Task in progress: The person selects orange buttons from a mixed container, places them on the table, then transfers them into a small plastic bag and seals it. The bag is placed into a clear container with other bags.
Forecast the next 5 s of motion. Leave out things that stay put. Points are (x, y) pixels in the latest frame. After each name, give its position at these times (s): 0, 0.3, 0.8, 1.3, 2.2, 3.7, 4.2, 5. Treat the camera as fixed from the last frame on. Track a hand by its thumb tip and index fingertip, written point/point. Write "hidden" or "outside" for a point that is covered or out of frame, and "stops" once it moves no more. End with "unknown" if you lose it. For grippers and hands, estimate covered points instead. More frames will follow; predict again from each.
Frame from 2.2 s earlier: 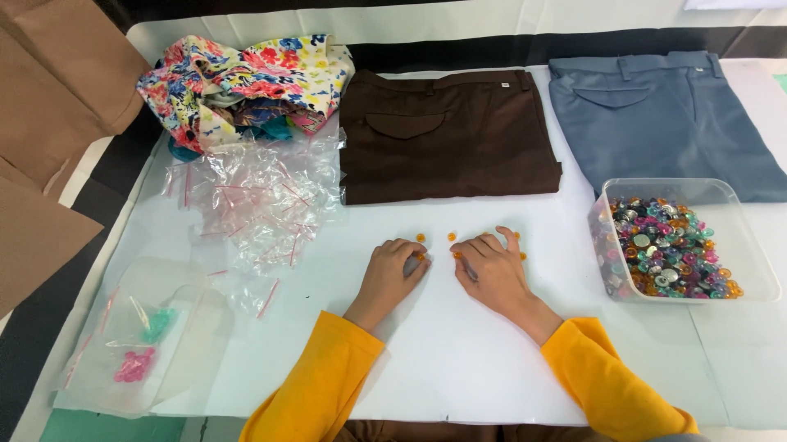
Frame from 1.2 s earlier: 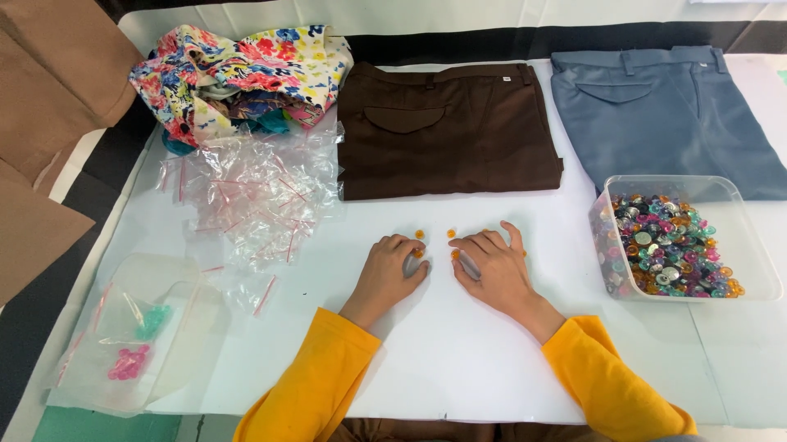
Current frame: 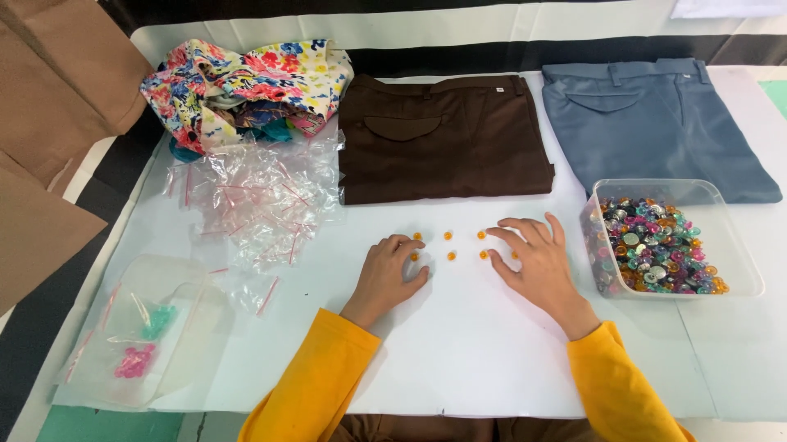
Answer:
left hand: (425, 269)/(422, 248) (485, 264)/(489, 239) (633, 272)/(625, 262) (623, 260)/(621, 254) (657, 236)/(669, 227) (659, 245)/(661, 228) (639, 239)/(650, 234) (659, 240)/(654, 235)
right hand: (492, 251)/(489, 233) (602, 235)/(605, 211) (634, 294)/(640, 256) (626, 279)/(635, 244) (676, 242)/(674, 221) (688, 251)/(681, 225) (666, 249)/(657, 236) (673, 252)/(667, 243)

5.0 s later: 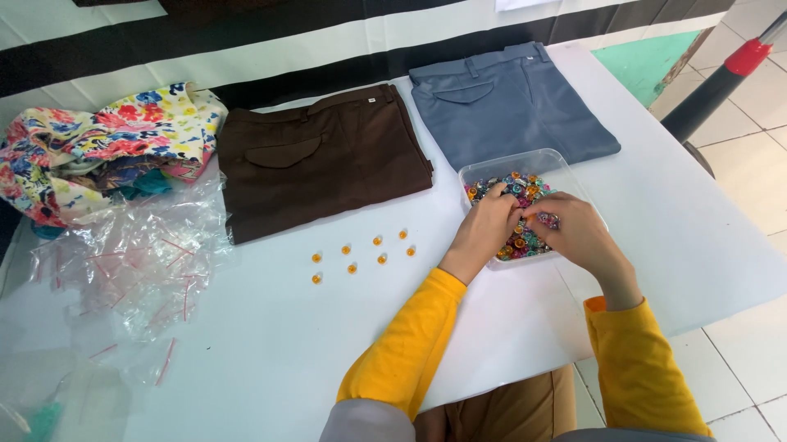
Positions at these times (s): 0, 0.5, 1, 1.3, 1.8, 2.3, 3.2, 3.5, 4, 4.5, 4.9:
orange button: (316, 258) (316, 258) (316, 258) (316, 258) (316, 258) (316, 258) (316, 258) (316, 258) (322, 252) (337, 243) (337, 243)
orange button: hidden (441, 231) (281, 291) (287, 287) hidden hidden (284, 283) stops
orange button: hidden (460, 232) (305, 302) (281, 278) (279, 269) (277, 261) stops
left hand: (518, 212)/(514, 209) (446, 235)/(445, 228) (282, 297)/(283, 291) (287, 291)/(284, 287) (289, 288)/(289, 284) (288, 291)/(288, 287) (285, 289)/(284, 279) (286, 286)/(279, 269) (280, 264)/(281, 257) (269, 268)/(263, 254) (198, 345)/(187, 330)
right hand: (527, 221)/(522, 214) (458, 244)/(449, 232) (315, 306)/(307, 302) (284, 277)/(278, 273) (288, 260)/(288, 258) (286, 257)/(284, 252) (316, 278)/(311, 271) (313, 260)/(308, 254) (319, 251)/(316, 248) (298, 275)/(291, 269) (237, 326)/(229, 322)

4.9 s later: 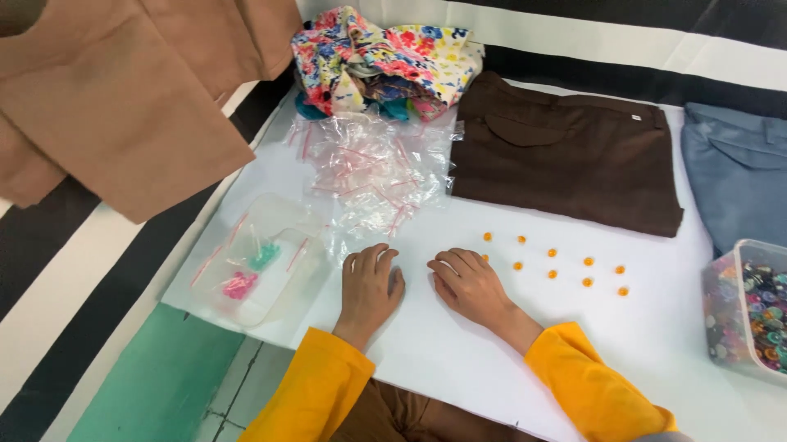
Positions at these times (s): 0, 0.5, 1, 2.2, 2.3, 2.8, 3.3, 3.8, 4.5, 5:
small clear zip bag: (365, 243) (340, 248) (355, 262) (553, 244) (554, 243) (538, 247) (531, 248) (526, 261) (523, 277) (519, 283)
left hand: (397, 269)/(395, 252) (365, 273)/(355, 259) (364, 271)/(367, 256) (530, 254)/(559, 221) (531, 261)/(560, 221) (525, 270)/(538, 223) (521, 271)/(530, 225) (529, 281)/(538, 232) (519, 282)/(524, 273) (516, 286)/(531, 276)
right hand: (435, 272)/(432, 265) (371, 269)/(362, 254) (384, 257)/(376, 249) (554, 253)/(551, 244) (551, 250)/(550, 242) (543, 259)/(546, 249) (523, 264)/(532, 259) (518, 268)/(519, 262) (527, 289)/(520, 274) (524, 284)/(517, 280)

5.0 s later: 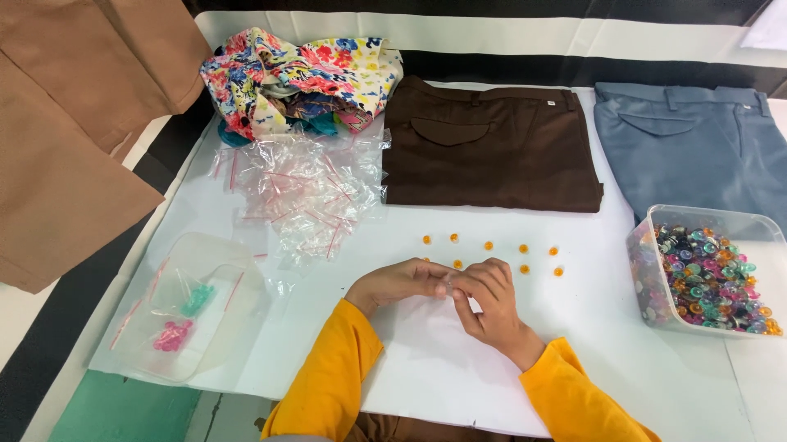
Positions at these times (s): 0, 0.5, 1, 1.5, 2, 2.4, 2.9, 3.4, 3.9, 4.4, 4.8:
small clear zip bag: (440, 292) (372, 235) (440, 294) (427, 263) (386, 236) (426, 277) (410, 243) (432, 268) (426, 252) (416, 251) (432, 273)
orange button: (457, 264) (457, 264) (457, 264) (457, 264) hidden hidden hidden (466, 242) hidden hidden hidden
orange button: (425, 259) (417, 270) (473, 263) hidden hidden hidden hidden hidden hidden hidden hidden
orange button: (427, 239) (427, 239) (427, 239) (427, 250) (427, 262) (443, 252) hidden hidden hidden hidden hidden
left hand: (449, 291)/(467, 276) (342, 212)/(385, 190) (439, 274)/(470, 277) (422, 234)/(453, 237) (366, 205)/(404, 196) (437, 250)/(461, 256) (397, 211)/(426, 210) (441, 245)/(462, 243) (417, 221)/(446, 223) (408, 220)/(439, 220) (431, 247)/(461, 250)
right hand: (456, 288)/(448, 285) (427, 278)/(416, 270) (472, 265)/(470, 258) (467, 256)/(456, 230) (433, 268)/(425, 264) (448, 254)/(444, 250) (455, 259)/(451, 236) (468, 246)/(465, 238) (459, 252)/(452, 216) (463, 249)/(456, 240) (464, 253)/(451, 238)

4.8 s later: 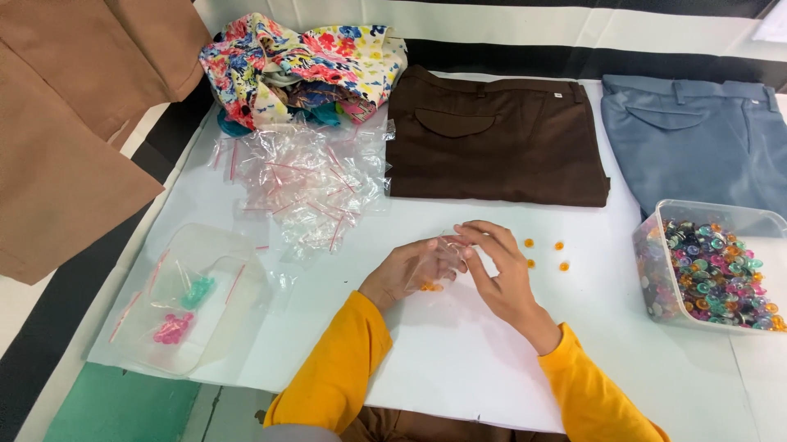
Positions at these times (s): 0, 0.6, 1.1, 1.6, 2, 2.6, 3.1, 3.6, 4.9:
small clear zip bag: (435, 266) (463, 261) (474, 283) (447, 243) (452, 247) (467, 271) (453, 247) (476, 299) (491, 295)
orange button: (530, 263) hidden hidden hidden hidden hidden (522, 288) (502, 276) hidden
orange button: (493, 240) (493, 240) (493, 240) (496, 242) (498, 244) (520, 262) hidden hidden hidden
orange button: (529, 242) (529, 242) (529, 242) (529, 242) (529, 242) (529, 242) (529, 242) (529, 242) (534, 266)
left hand: (435, 240)/(465, 243) (459, 229)/(490, 234) (487, 266)/(513, 277) (434, 212)/(478, 217) (442, 217)/(483, 224) (466, 249)/(500, 258) (444, 215)/(482, 216) (497, 278)/(522, 289) (509, 290)/(532, 283)
right hand: (469, 246)/(457, 231) (508, 286)/(495, 276) (507, 274)/(503, 265) (487, 259)/(478, 242) (506, 253)/(496, 247) (524, 263)/(514, 256) (531, 297)/(520, 292) (508, 284)/(508, 277) (539, 268)/(564, 253)

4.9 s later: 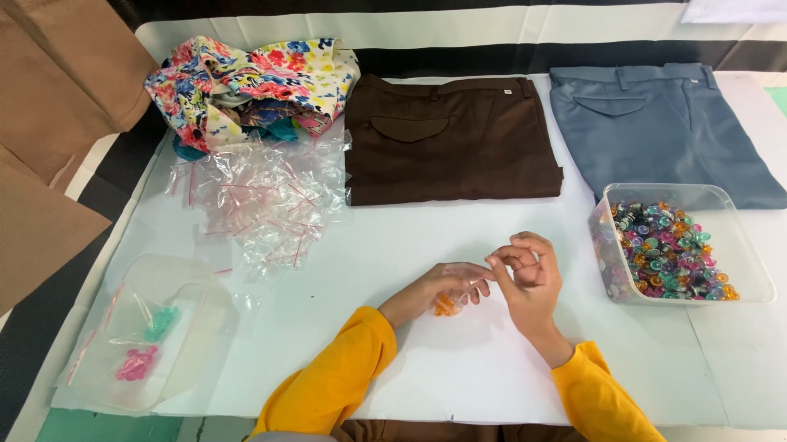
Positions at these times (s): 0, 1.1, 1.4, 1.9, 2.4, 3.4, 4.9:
small clear zip bag: (451, 292) (446, 305) (452, 295) (457, 286) (424, 253) (456, 299) (456, 296)
orange button: (516, 237) (516, 237) (516, 237) (516, 237) (502, 251) (471, 281) hidden
left hand: (466, 285)/(490, 275) (471, 297)/(478, 310) (474, 308)/(482, 295) (481, 306)/(482, 277) (417, 234)/(433, 216) (453, 259)/(491, 298) (463, 245)/(506, 269)
right hand: (493, 260)/(514, 244) (473, 282)/(458, 275) (493, 263)/(486, 251) (480, 271)/(472, 251) (513, 263)/(497, 239) (475, 287)/(474, 277) (465, 279)/(459, 270)

